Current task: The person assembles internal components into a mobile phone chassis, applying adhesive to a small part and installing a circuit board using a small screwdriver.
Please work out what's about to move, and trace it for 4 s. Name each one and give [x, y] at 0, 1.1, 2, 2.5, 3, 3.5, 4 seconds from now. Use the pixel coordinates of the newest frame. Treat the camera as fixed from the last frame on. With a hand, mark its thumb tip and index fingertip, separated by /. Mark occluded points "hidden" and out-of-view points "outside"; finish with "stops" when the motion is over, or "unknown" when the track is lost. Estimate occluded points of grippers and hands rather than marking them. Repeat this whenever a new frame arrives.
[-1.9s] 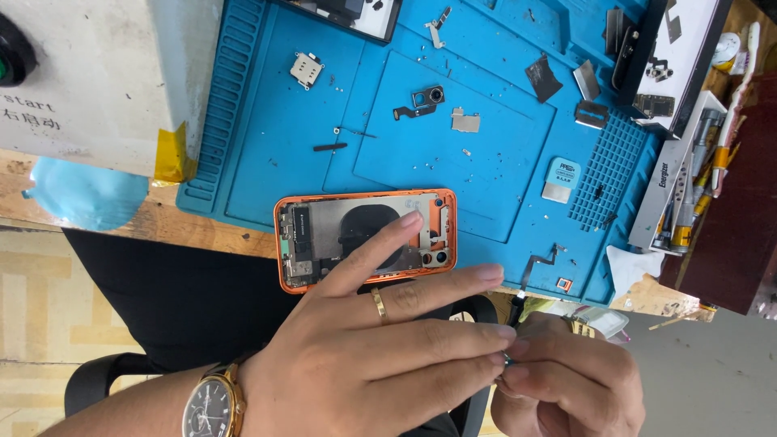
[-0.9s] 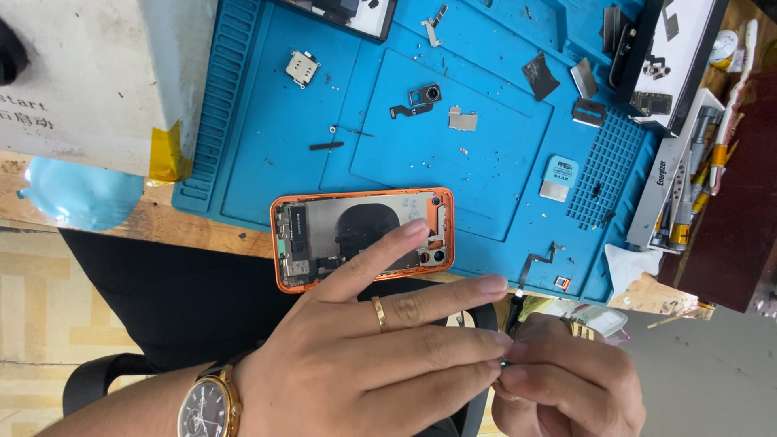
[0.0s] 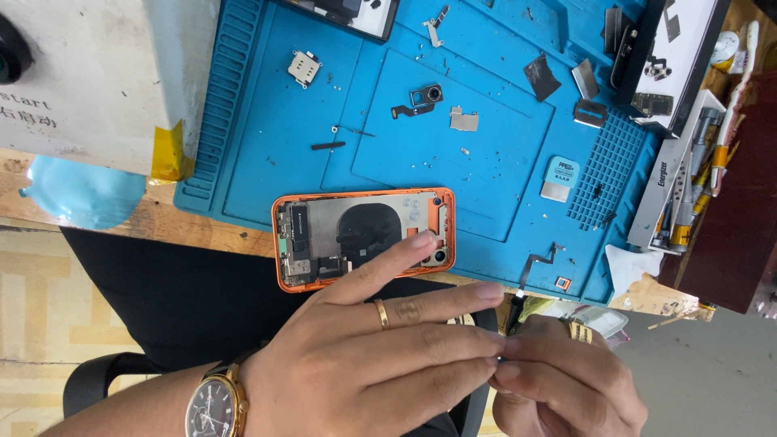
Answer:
small black circuit part with flex cable: [498, 359] [501, 388] [509, 407] [508, 364] [504, 356] [508, 371] [538, 428]
left hand: [463, 381]/[485, 377] [484, 414]/[483, 411] [495, 429]/[520, 392] [490, 407]/[503, 386] [485, 397]/[495, 385] [506, 391]/[505, 401] outside/[532, 426]
right hand: [501, 365]/[505, 362] [499, 373]/[520, 369] [500, 400]/[526, 398] [506, 374]/[515, 376] [502, 372]/[517, 371] [511, 388]/[511, 382] [685, 182]/[670, 164]

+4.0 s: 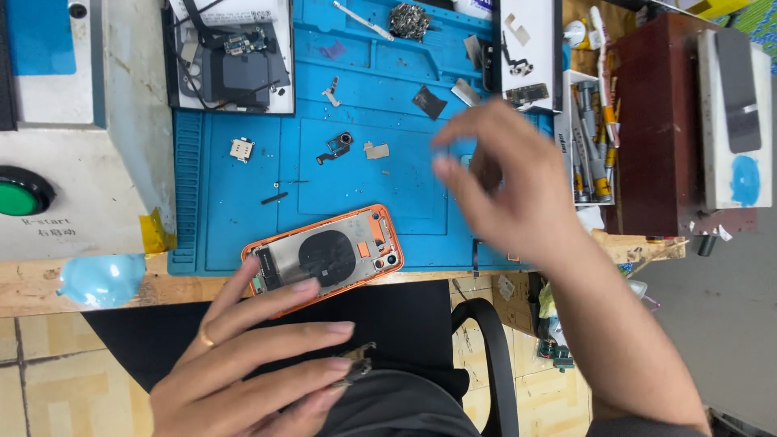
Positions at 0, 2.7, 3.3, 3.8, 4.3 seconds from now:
small black circuit part with flex cable: [357, 362] hidden [398, 358] [379, 342] [395, 343]
yellow and white glue tube: [580, 35] [737, 75] [419, 369] [460, 329] [501, 360]
right hand: [443, 159]/[441, 148] outside [411, 368]/[407, 341] [439, 339]/[438, 304] [473, 360]/[452, 334]

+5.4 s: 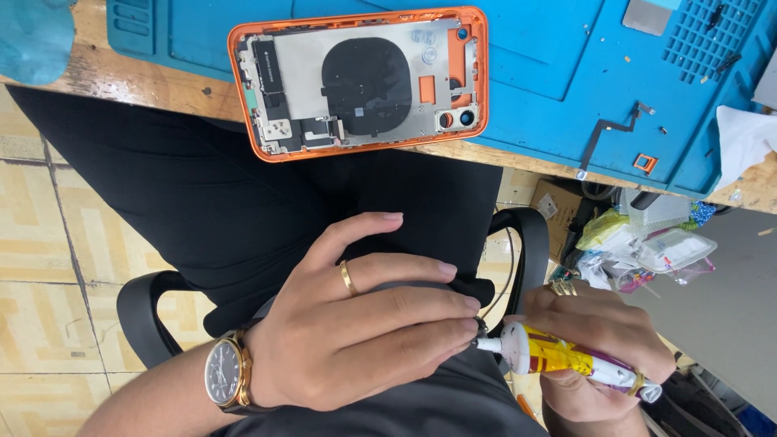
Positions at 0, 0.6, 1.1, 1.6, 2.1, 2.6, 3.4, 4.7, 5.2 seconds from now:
yellow and white glue tube: [568, 359] [557, 389] [526, 403] [520, 405] [527, 402] [536, 396] [539, 396] [559, 400] [552, 398]
left hand: [468, 339]/[466, 334] [472, 342]/[464, 340] [467, 347]/[461, 344] [464, 345]/[451, 351] [466, 347]/[456, 352] [466, 337]/[460, 348] [465, 341]/[461, 347] [462, 348]/[455, 357] [469, 344]/[463, 356]
right hand: [554, 369]/[532, 315] [525, 393]/[519, 332] [506, 359]/[519, 349] [501, 361]/[512, 350] [505, 367]/[518, 352] [513, 408]/[520, 343] [516, 406]/[518, 342] [534, 406]/[537, 345] [530, 411]/[527, 348]

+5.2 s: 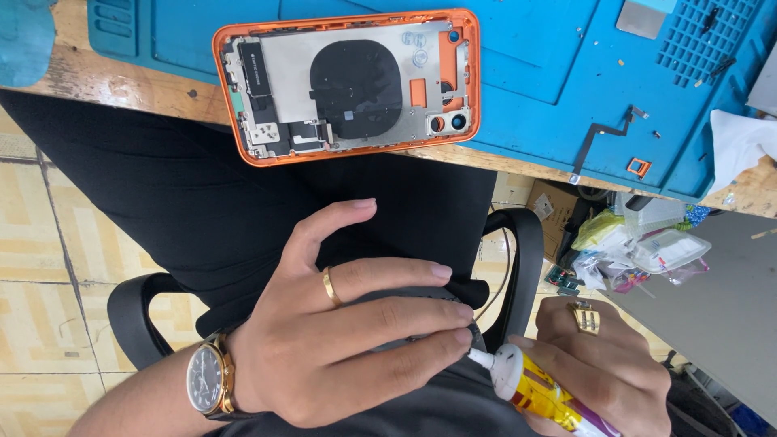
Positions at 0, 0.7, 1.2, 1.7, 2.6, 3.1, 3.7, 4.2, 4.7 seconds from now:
small black circuit part with flex cable: [469, 335] [469, 339] [469, 335] [489, 346] [493, 429] outside [461, 421] [441, 387] [396, 417]
yellow and white glue tube: [545, 396] [546, 397] [542, 393] outside hidden hidden hidden hidden hidden
left hand: [460, 341]/[454, 353] [460, 339]/[454, 352] [460, 337]/[452, 349] [474, 352]/[472, 362] outside outside outside outside outside
right hand: [523, 409]/[520, 345] [527, 413]/[517, 346] [519, 402]/[517, 344] [750, 414]/outside unknown

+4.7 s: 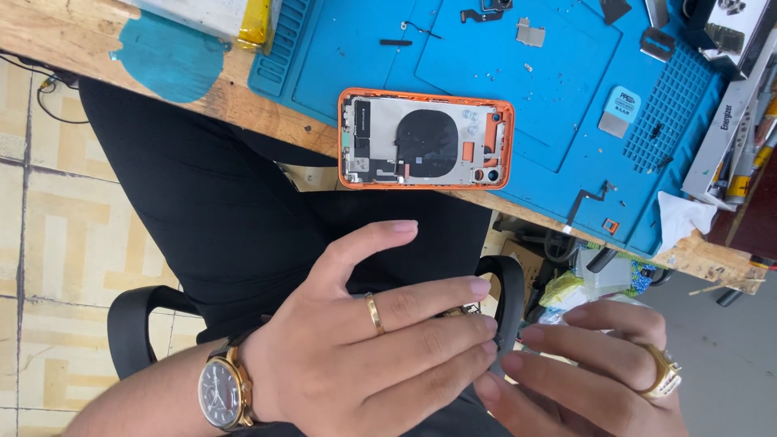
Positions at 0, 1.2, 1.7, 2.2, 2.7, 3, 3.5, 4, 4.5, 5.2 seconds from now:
small black circuit part with flex cable: [474, 316] [504, 353] [507, 367] [499, 384] [509, 395] hidden hidden hidden [500, 261] [489, 278]
left hand: [484, 360]/[487, 360] [499, 368]/[496, 370] [523, 378]/[522, 376] [529, 387]/[535, 377] [538, 394]/[544, 394] outside [424, 436]/[434, 373] [552, 424]/[578, 403] [520, 373]/[502, 247] [536, 369]/[489, 259]
right hand: [483, 382]/[493, 379] [567, 393]/[560, 368] [516, 379]/[527, 373] [518, 390]/[524, 368] [528, 392]/[527, 376] [565, 417]/[544, 398] [605, 390]/[567, 377] unknown

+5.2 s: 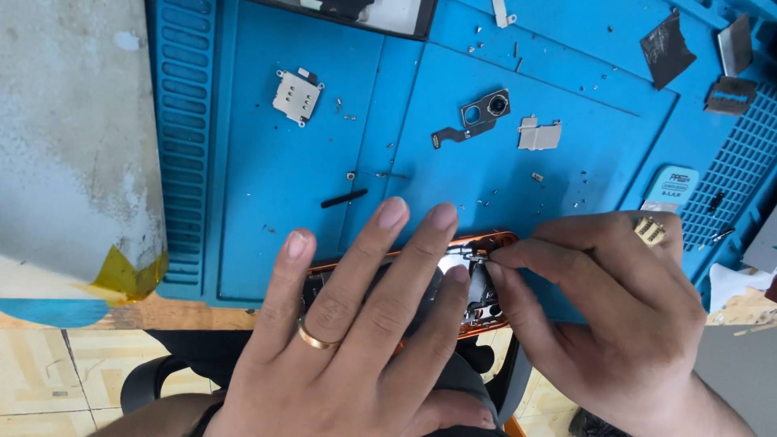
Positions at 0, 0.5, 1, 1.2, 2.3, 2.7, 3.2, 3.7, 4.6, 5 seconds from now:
small black circuit part with flex cable: [478, 277] [477, 275] [479, 278] [478, 278] [501, 257] stops
metal tweezers: hidden hidden hidden hidden hidden hidden hidden outside [563, 357] [550, 357]
left hand: outside/[465, 277] [510, 382]/[475, 265] [519, 408]/[469, 255] [520, 406]/[468, 257] [491, 356]/[491, 284] unknown
right hand: [493, 271]/[506, 262] [482, 266]/[498, 253] [483, 261]/[500, 253] [481, 258]/[504, 251] unknown

